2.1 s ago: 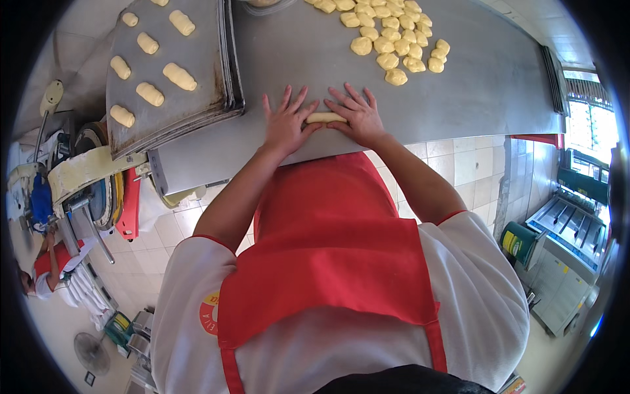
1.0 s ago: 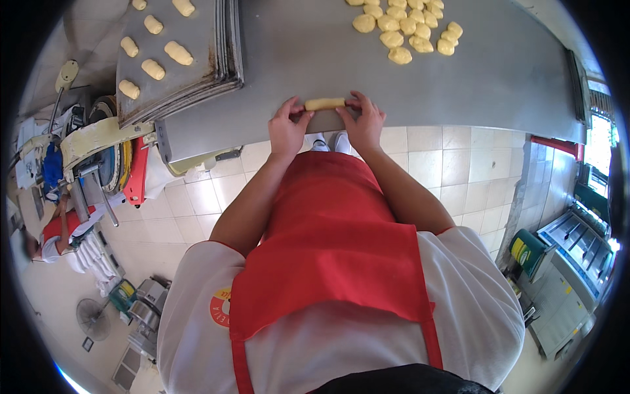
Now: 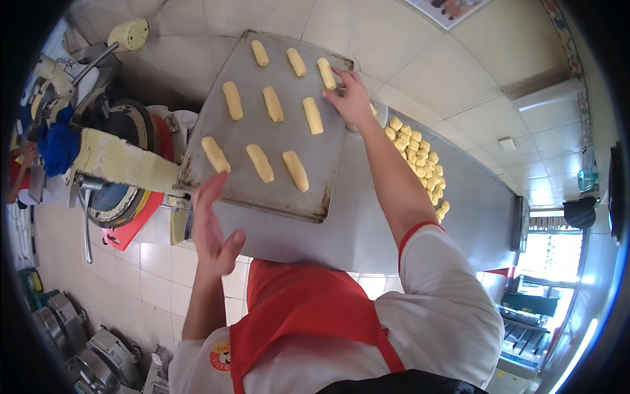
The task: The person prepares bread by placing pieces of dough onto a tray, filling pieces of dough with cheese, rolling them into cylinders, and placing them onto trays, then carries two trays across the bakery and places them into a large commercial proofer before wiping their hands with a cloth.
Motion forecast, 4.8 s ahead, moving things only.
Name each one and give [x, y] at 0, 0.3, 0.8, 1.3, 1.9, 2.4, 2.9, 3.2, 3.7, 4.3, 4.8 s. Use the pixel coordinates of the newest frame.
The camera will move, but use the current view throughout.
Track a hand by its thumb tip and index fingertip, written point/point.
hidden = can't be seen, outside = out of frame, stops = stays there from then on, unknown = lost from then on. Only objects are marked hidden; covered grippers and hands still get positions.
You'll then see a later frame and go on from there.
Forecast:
yellow dough piece: [326, 73] [328, 67] [371, 95] [371, 95] [352, 77] [503, 224] [489, 261] [488, 253] stops
metal baking tray of rolls: [273, 120] [273, 120] [273, 120] [261, 118] [268, 112] [469, 227] [469, 251] [475, 245] stops
yellow dough piece: [407, 225] [407, 225] [407, 225] [407, 225] [407, 225] [407, 225] [407, 225] [399, 223] [396, 240] [505, 244] [354, 217]
left hand: [243, 231]/[220, 179] [258, 231]/[255, 186] [375, 285]/[387, 257] [203, 127]/[197, 113] [178, 104]/[183, 113] [450, 209]/[443, 207] [404, 232]/[410, 223] [397, 230]/[405, 224] [397, 221]/[390, 230] [330, 231]/[326, 224] [339, 253]/[348, 237]
right hand: [328, 91]/[331, 72] [334, 91]/[335, 72] [405, 237]/[408, 226] [371, 208]/[368, 192] [334, 169]/[326, 155] [468, 280]/[468, 269] [461, 285]/[462, 283] [462, 255]/[463, 249] [405, 242]/[401, 233] [445, 228]/[457, 220] [354, 255]/[357, 234]

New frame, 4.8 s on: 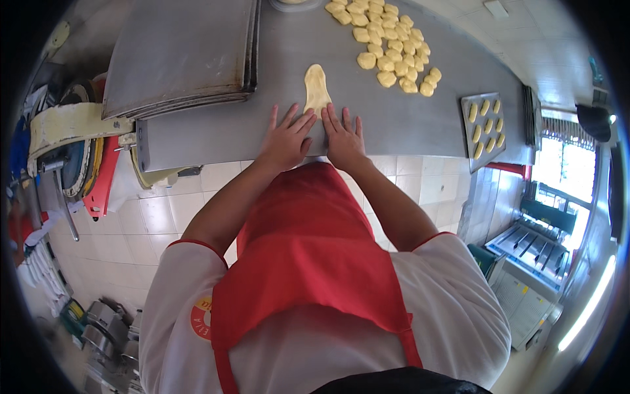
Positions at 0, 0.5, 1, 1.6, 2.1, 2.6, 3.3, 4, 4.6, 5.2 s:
yellow dough piece: [316, 91] [318, 91] [318, 91] [317, 94] [314, 99] [316, 101] [315, 105] [318, 117] stops
pale cheese stick: hidden hidden outside [308, 72] hidden hidden hidden hidden hidden hidden
left hand: [308, 136]/[314, 115] outside outside [305, 76]/[301, 69] [302, 92]/[302, 78] [309, 96]/[309, 79] [307, 109]/[309, 89] [308, 126]/[310, 103] [308, 130]/[312, 108] [305, 133]/[290, 113]
right hand: [329, 137]/[326, 110] [354, 109]/[350, 82] [392, 85]/[388, 69] [315, 73]/[314, 67] [320, 93]/[317, 79] [317, 101]/[316, 84] [318, 116]/[315, 98] [321, 121]/[319, 96] [318, 130]/[317, 103] [325, 129]/[340, 111]

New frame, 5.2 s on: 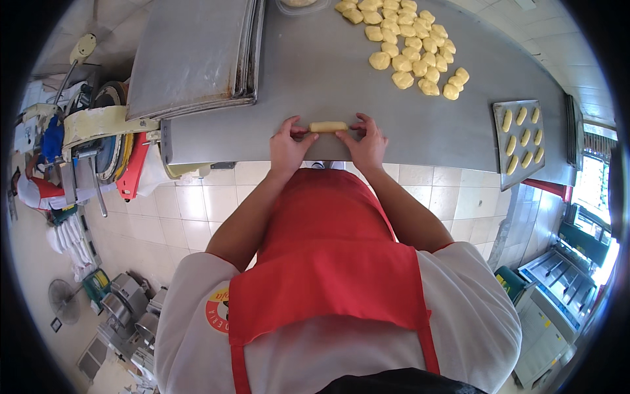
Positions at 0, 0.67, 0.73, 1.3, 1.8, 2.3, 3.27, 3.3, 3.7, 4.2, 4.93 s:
yellow dough piece: [328, 126] [204, 76] [157, 85] [143, 86] stops
yellow dough piece: [380, 60] [380, 60] [380, 60] [380, 60] [379, 62] [369, 88] [336, 97] [336, 99] [339, 102] [343, 97] [337, 105]
left hand: [316, 138]/[302, 117] [205, 119]/[181, 68] [118, 157]/[79, 119] [140, 188]/[129, 160] [297, 158]/[308, 125] [358, 70]/[358, 89] [333, 137]/[337, 117] [333, 140]/[337, 118] [332, 119]/[327, 108] outside [328, 84]/[322, 77]
right hand: [337, 135]/[355, 116] [243, 115]/[225, 87] [175, 103]/[154, 75] [157, 98]/[153, 74] [383, 78]/[375, 59] [373, 89]/[371, 88] [349, 138]/[345, 115] [350, 142]/[345, 117] [358, 142]/[350, 118] [424, 103]/[419, 89] [342, 81]/[340, 74]

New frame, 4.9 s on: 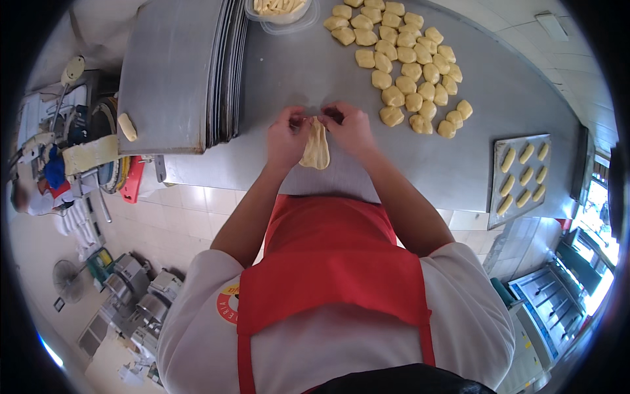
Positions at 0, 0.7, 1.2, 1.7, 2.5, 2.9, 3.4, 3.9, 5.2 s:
yellow dough piece: [315, 145] [319, 148] [318, 152] [312, 152] [316, 155] [313, 164] [313, 164] [251, 182] [147, 118]
left hand: [309, 119]/[303, 110] [314, 144]/[318, 128] [309, 151]/[315, 132] [306, 150]/[313, 130] [308, 164]/[315, 143] [308, 168]/[310, 147] [301, 172]/[291, 149] [236, 192]/[222, 156] [249, 206]/[244, 175]
right hand: [323, 117]/[323, 106] [326, 147]/[327, 133] [323, 154]/[324, 138] [317, 158]/[320, 139] [315, 168]/[319, 145] [315, 172]/[318, 150] [323, 175]/[336, 161] [265, 184]/[249, 167] [374, 69]/[363, 58]

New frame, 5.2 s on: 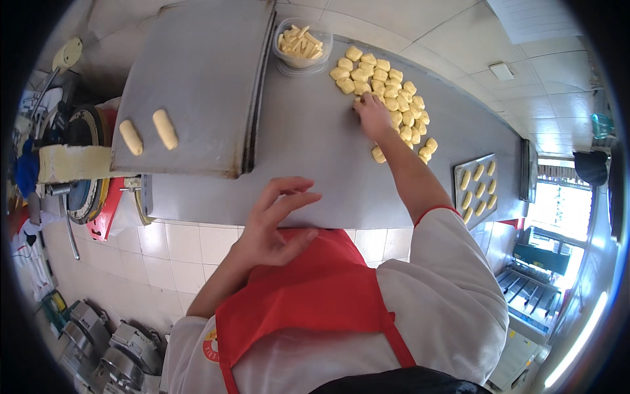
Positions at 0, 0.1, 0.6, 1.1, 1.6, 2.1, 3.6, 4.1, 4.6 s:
yellow dough piece: [357, 101] [358, 98] [345, 170] [329, 167] [320, 157] [321, 168] stops
left hand: [308, 225]/[314, 192] [329, 185]/[332, 158] [345, 154]/[335, 170] [295, 178]/[296, 169] [312, 203]/[318, 179] [319, 102]/[311, 95] [301, 135]/[301, 125] [312, 165]/[316, 152] [313, 165]/[316, 147]
right hand: [364, 115]/[355, 105] [363, 106]/[356, 97] [350, 149]/[339, 157] [354, 168]/[358, 157] [326, 201]/[327, 175] [369, 189]/[367, 167] [322, 116]/[322, 114] [326, 167]/[327, 154] [324, 169]/[324, 154]

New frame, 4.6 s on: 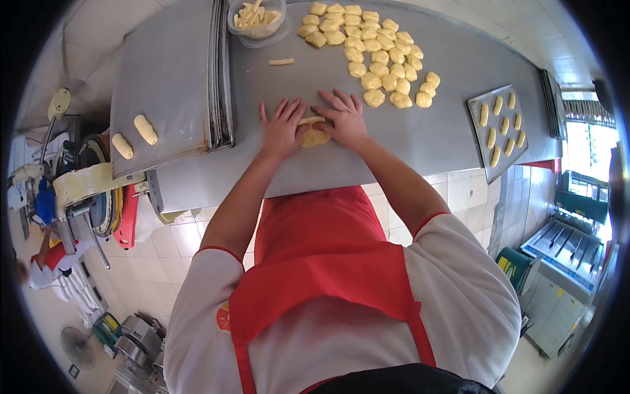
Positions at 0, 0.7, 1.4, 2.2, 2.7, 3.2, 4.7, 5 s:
yellow dough piece: [314, 131] [315, 137] [316, 139] [318, 145] [317, 146] [167, 125] [175, 114] [175, 114]
yellow dough piece: [373, 98] [373, 98] [373, 98] [373, 98] [373, 98] [373, 98] [350, 136] [345, 130]
left hand: [306, 126]/[305, 107] [306, 141]/[308, 123] [309, 148]/[308, 128] [314, 153]/[307, 131] [304, 155]/[291, 138] [139, 183]/[73, 141] [344, 109]/[349, 118] [339, 105]/[338, 124]
right hand: [319, 128]/[315, 112] [320, 140]/[316, 128] [319, 148]/[317, 131] [325, 151]/[327, 127] [334, 146]/[334, 134] [208, 126]/[181, 97] [367, 134]/[365, 119] [350, 99]/[341, 111]

